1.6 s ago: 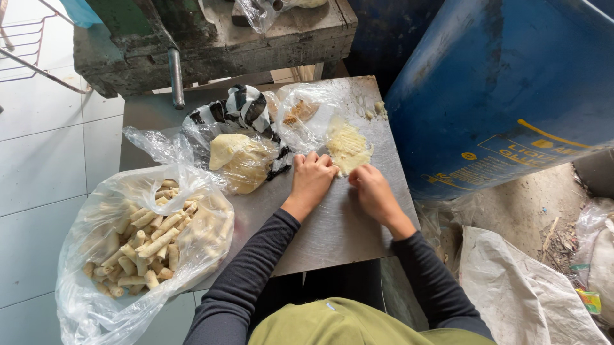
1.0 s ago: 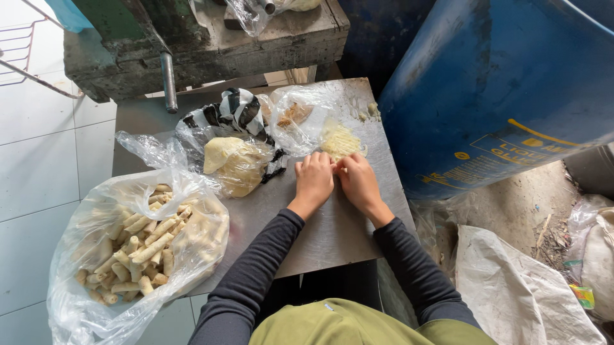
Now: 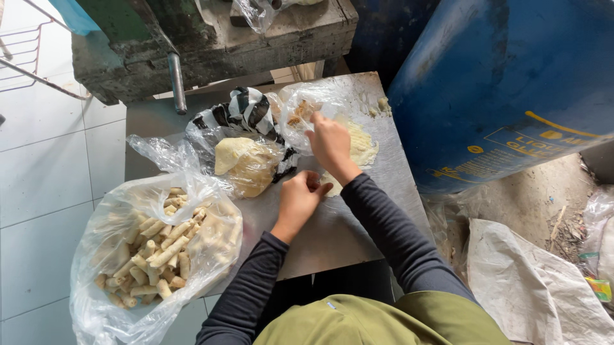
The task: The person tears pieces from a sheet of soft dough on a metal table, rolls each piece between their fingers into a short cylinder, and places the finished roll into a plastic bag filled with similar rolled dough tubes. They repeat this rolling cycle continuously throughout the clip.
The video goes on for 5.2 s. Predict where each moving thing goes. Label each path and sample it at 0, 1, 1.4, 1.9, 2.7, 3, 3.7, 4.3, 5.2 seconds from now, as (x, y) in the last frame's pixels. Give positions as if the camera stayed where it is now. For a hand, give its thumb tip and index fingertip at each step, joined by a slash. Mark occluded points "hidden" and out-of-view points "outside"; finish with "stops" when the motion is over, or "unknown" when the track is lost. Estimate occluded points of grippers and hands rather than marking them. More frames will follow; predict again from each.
small clear plastic spoon: (306, 118) (321, 125) (355, 180) (344, 191) hidden hidden hidden hidden hidden
left hand: (328, 185)/(315, 177) (319, 187)/(316, 179) (318, 187)/(315, 178) (318, 183)/(315, 175) (329, 190)/(326, 179) (331, 189)/(329, 182) (330, 191)/(327, 187) (329, 181)/(324, 180) (332, 181)/(327, 177)
right hand: (306, 131)/(314, 120) (335, 131)/(331, 126) (373, 186)/(366, 183) (370, 201)/(359, 190) (323, 122)/(325, 116) (348, 170)/(354, 162) (339, 193)/(340, 184) (334, 182)/(336, 180) (336, 178)/(338, 174)

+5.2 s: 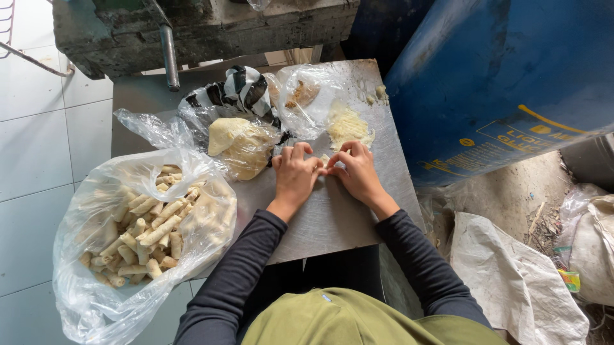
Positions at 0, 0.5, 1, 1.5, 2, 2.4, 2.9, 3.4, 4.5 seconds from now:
thin pale dough wrapper: (324, 165) (325, 172) (323, 158) (141, 237) hidden hidden hidden hidden hidden
thin pale dough wrapper: hidden hidden hidden (348, 137) (351, 140) (326, 180) (329, 181) (325, 185) (322, 185)
small clear plastic spoon: hidden hidden hidden hidden hidden hidden (304, 97) (301, 107) (336, 187)
left hand: (325, 169)/(320, 166) (316, 162)/(308, 154) (330, 157)/(322, 153) (158, 239)/(142, 246) (189, 228)/(160, 218) (315, 191)/(299, 184) (319, 186)/(312, 179) (309, 190)/(306, 184) (307, 186)/(302, 180)
right hand: (330, 167)/(332, 163) (329, 162)/(337, 155) (353, 138)/(358, 136) (352, 145)/(353, 144) (352, 141)/(353, 140) (335, 120)/(335, 114) (312, 103)/(312, 99) (305, 105)/(305, 101) (361, 193)/(354, 186)

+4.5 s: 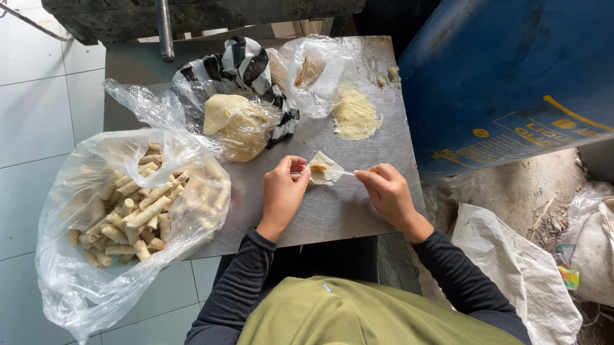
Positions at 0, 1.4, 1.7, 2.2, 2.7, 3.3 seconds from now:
thin pale dough wrapper: (324, 170) (330, 167) (327, 166) (324, 157) (324, 150) (323, 146)
left hand: (308, 169)/(304, 163) (324, 184)/(323, 172) (318, 177)/(319, 177) (318, 174)/(322, 173) (321, 160)/(320, 157) (319, 155)/(319, 154)
right hand: (364, 180)/(357, 172) (348, 175)/(352, 173) (346, 168)/(350, 168) (332, 176)/(325, 163) (329, 162)/(328, 158) (327, 162)/(326, 157)

